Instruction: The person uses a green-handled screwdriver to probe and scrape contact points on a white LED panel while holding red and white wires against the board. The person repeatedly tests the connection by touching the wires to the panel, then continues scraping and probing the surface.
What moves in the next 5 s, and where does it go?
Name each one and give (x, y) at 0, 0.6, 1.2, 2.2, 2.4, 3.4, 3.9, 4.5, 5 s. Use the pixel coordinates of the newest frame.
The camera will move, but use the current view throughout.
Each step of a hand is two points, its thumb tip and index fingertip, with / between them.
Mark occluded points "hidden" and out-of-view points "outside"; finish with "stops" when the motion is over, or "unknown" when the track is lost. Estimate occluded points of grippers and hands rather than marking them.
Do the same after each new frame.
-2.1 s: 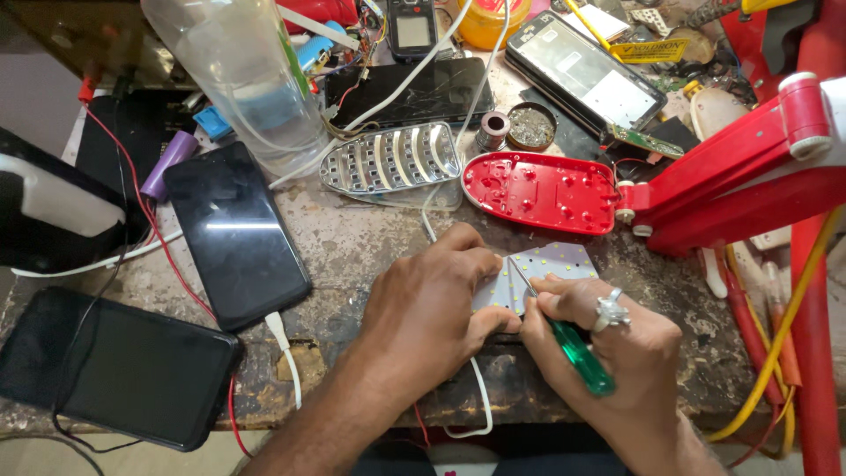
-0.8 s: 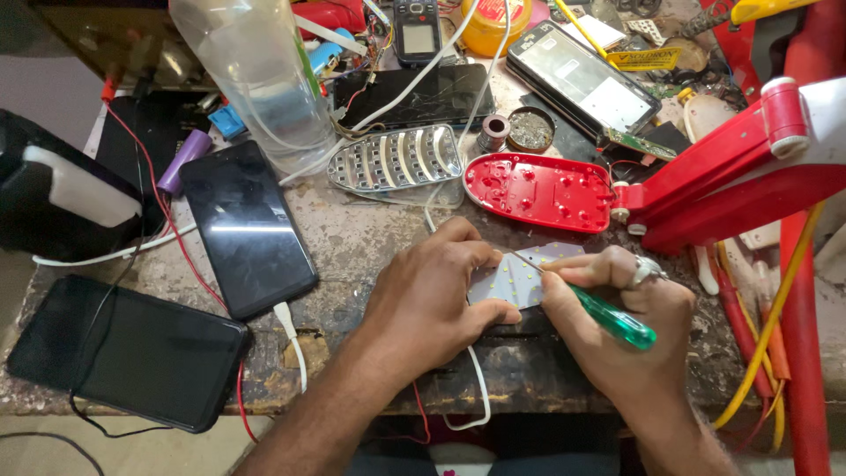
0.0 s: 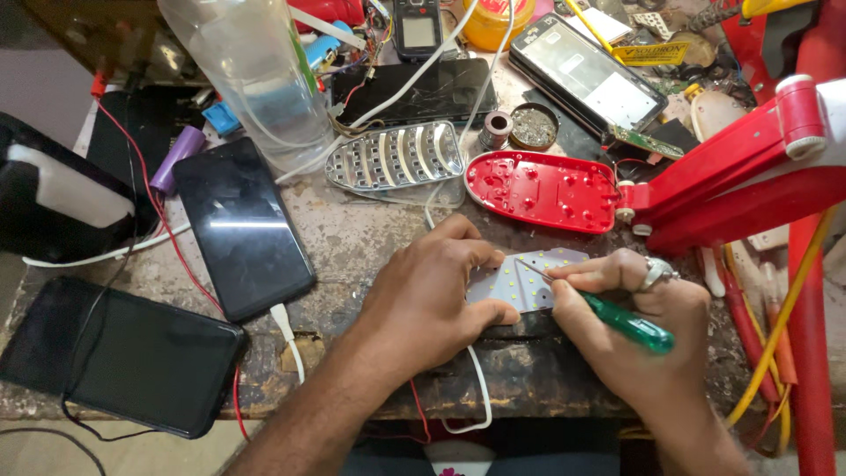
green-handled screwdriver: (605, 311) (602, 311) (609, 288) (594, 317) (581, 323) (645, 316) (661, 298) (629, 266) (628, 268)
white LED panel: (526, 280) (526, 281) (523, 282) (522, 281) (519, 279) (533, 308) stops
left hand: (516, 324)/(499, 263) (514, 320)/(502, 262) (514, 324)/(500, 265) (510, 323)/(499, 264) (510, 322)/(499, 263) (490, 327)/(505, 267) stops
right hand: (561, 283)/(570, 280) (557, 292)/(563, 287) (556, 274)/(584, 284) (545, 288)/(564, 288) (533, 292)/(553, 292) (584, 296)/(592, 295) (591, 288)/(605, 278) (567, 275)/(580, 265) (564, 281)/(578, 270)

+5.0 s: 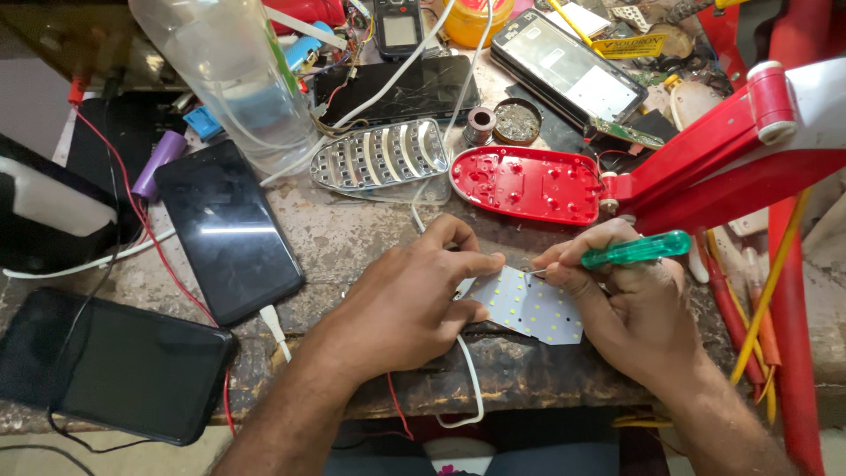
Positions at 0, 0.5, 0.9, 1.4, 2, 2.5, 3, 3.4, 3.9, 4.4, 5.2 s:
green-handled screwdriver: (615, 255) (617, 261) (617, 269) (612, 268) (611, 268) (613, 269) (616, 265) (611, 266) (612, 268) (622, 246) (591, 286)
left hand: (479, 322)/(497, 264) (477, 321)/(495, 264) (481, 319)/(497, 264) (480, 321)/(496, 265) (477, 320)/(496, 265) (479, 322)/(495, 264) (477, 321)/(496, 263) (480, 321)/(496, 265) (478, 321)/(497, 263) (491, 326)/(494, 262) (413, 256)/(450, 217)
right hand: (553, 271)/(566, 259) (555, 272)/(566, 263) (559, 272)/(570, 265) (558, 271)/(566, 263) (554, 271)/(563, 268) (554, 271)/(563, 265) (555, 269)/(569, 262) (555, 271)/(566, 266) (557, 272)/(565, 267) (611, 282)/(616, 242) (604, 326)/(620, 314)

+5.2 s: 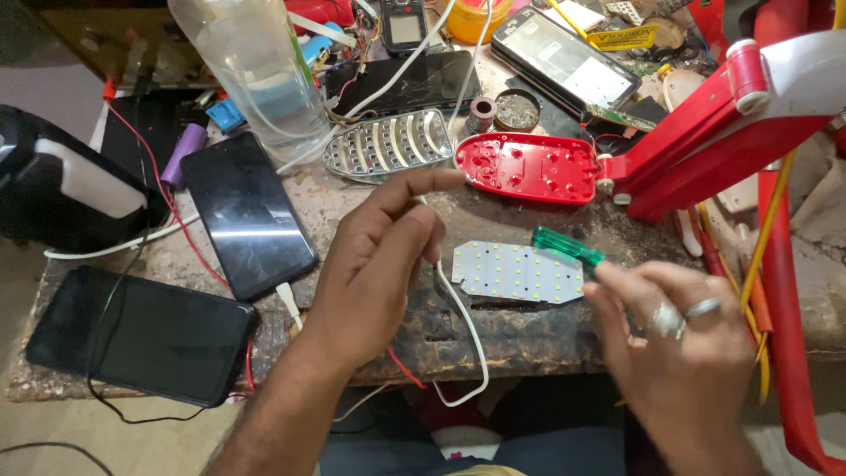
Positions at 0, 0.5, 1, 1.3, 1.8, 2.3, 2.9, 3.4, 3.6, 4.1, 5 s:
red test wire: (403, 369) (403, 369) (403, 369) (403, 369) (403, 369) (403, 369) (403, 369) (403, 369) (272, 398) (270, 401) (539, 330)
black test wire: (100, 324) (100, 324) (100, 324) (100, 324) (100, 324) (100, 324) (191, 419) (611, 376) (561, 398) (544, 391) (625, 406)
left hand: (420, 222)/(454, 189) (461, 218)/(500, 227) (403, 224)/(440, 230) (396, 218)/(432, 225) (406, 231)/(442, 242) (416, 247)/(441, 254) (501, 432)/(513, 395) (455, 263)/(504, 224) (436, 282)/(517, 217) (591, 389)/(495, 222) (526, 330)/(536, 320)
right hand: (599, 290)/(612, 275) (419, 391)/(417, 371) (388, 388)/(390, 367) (382, 445)/(370, 410) outside/(358, 414) (398, 453)/(382, 432) (546, 457)/(526, 429) (586, 334)/(592, 311) (549, 351)/(564, 333) (527, 395)/(544, 382) (566, 345)/(614, 369)

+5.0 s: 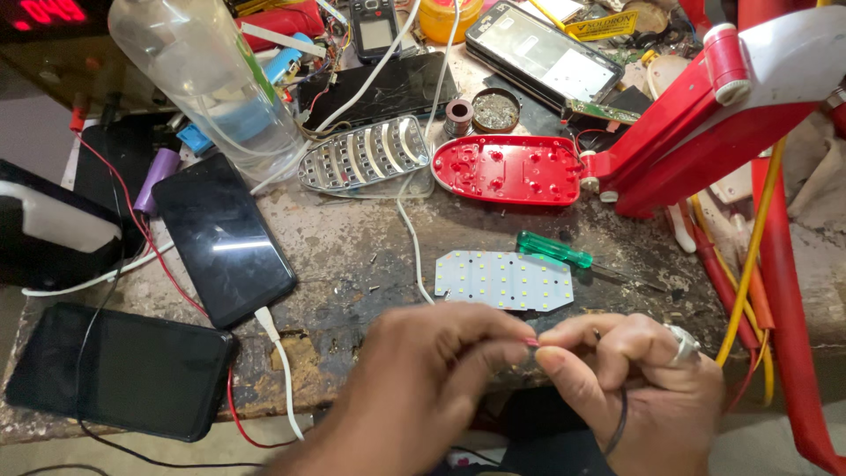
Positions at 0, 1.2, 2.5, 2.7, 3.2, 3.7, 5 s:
white LED panel: (504, 280) (490, 273) (467, 259) stops
red test wire: (526, 342) (381, 381) (161, 271) (161, 273) (466, 328) (469, 320) (484, 363)
black test wire: (620, 420) (558, 344) (550, 328) (549, 324) (426, 285) (431, 268) (404, 354)
left hand: (507, 348)/(518, 335) (463, 237)/(461, 234) (495, 328)/(520, 323) (510, 350)/(520, 345) (496, 246)/(493, 233) (480, 206)/(496, 198) (446, 241)/(445, 234)
right hand: (556, 356)/(607, 379) (553, 290)/(548, 268) (526, 313)/(505, 264) (525, 330)/(502, 264) (544, 278)/(549, 246) (539, 264)/(545, 250) (587, 320)/(555, 286)

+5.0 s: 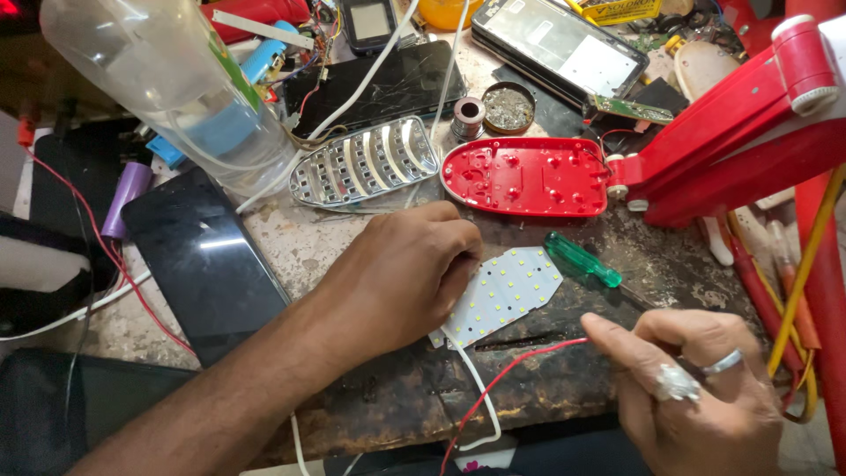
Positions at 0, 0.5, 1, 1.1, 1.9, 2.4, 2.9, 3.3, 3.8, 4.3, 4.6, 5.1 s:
red test wire: (500, 377) (540, 393) (536, 392) (533, 388) (522, 389) (519, 396) (519, 398) (518, 393) (521, 398) (522, 399) (521, 400) (520, 418)
black test wire: (426, 390) (419, 392) (419, 408) (415, 406) (411, 411) (409, 404) (407, 394) (407, 393) (387, 386) (390, 386) (390, 387) (403, 397)
left hand: (469, 266)/(467, 257) (465, 273)/(469, 269) (469, 295)/(464, 292) (470, 297)/(464, 292) (469, 300)/(463, 293) (465, 296)/(461, 289) (443, 288)/(454, 280) (444, 283)/(460, 274) (427, 276)/(442, 269) (428, 279)/(438, 275) (431, 281)/(446, 279) (416, 295)/(426, 293)
right hand: (625, 348)/(593, 315) (586, 340)/(590, 321) (558, 336)/(560, 321) (554, 335)/(554, 320) (534, 336)/(540, 326) (530, 336)/(537, 329) (529, 336)/(540, 332) (529, 336)/(537, 332) (529, 336)/(539, 332) (529, 338)/(539, 333) (529, 338)/(536, 334) (523, 351)/(535, 347)

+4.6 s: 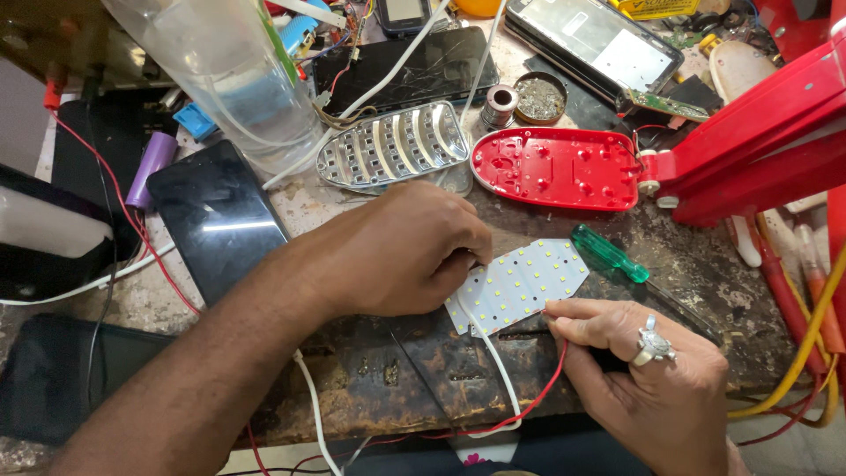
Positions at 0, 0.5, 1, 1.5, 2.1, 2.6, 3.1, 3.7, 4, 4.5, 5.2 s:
white LED panel: (517, 287) (517, 287) (517, 287) (517, 287) (513, 282) (516, 281) (526, 269) stops
red test wire: (547, 389) (545, 406) (531, 396) (529, 397) (558, 390) (565, 408) (570, 403) (571, 405) (563, 407) (544, 402) (540, 401)
black test wire: (415, 370) (425, 381) (424, 383) (424, 384) (417, 385) (405, 392) (407, 390) (404, 392) (406, 394) (405, 399) (402, 393)
left hand: (460, 266)/(474, 265) (442, 281)/(451, 279) (445, 280)/(454, 279) (445, 277)/(457, 278) (451, 288)/(465, 280) (456, 309)/(457, 291) (456, 282)/(458, 272) (448, 289)/(457, 282) (449, 285)/(446, 284) (454, 281)/(445, 290) (455, 289)/(446, 295)
right hand: (556, 328)/(565, 323) (548, 341)/(562, 337) (537, 336)/(545, 332) (534, 338)/(543, 334) (564, 316)/(566, 306) (552, 329)/(554, 322) (566, 321)/(571, 320) (568, 327)/(577, 329) (561, 332)/(567, 328) (546, 333)/(553, 329) (544, 336)/(556, 328)

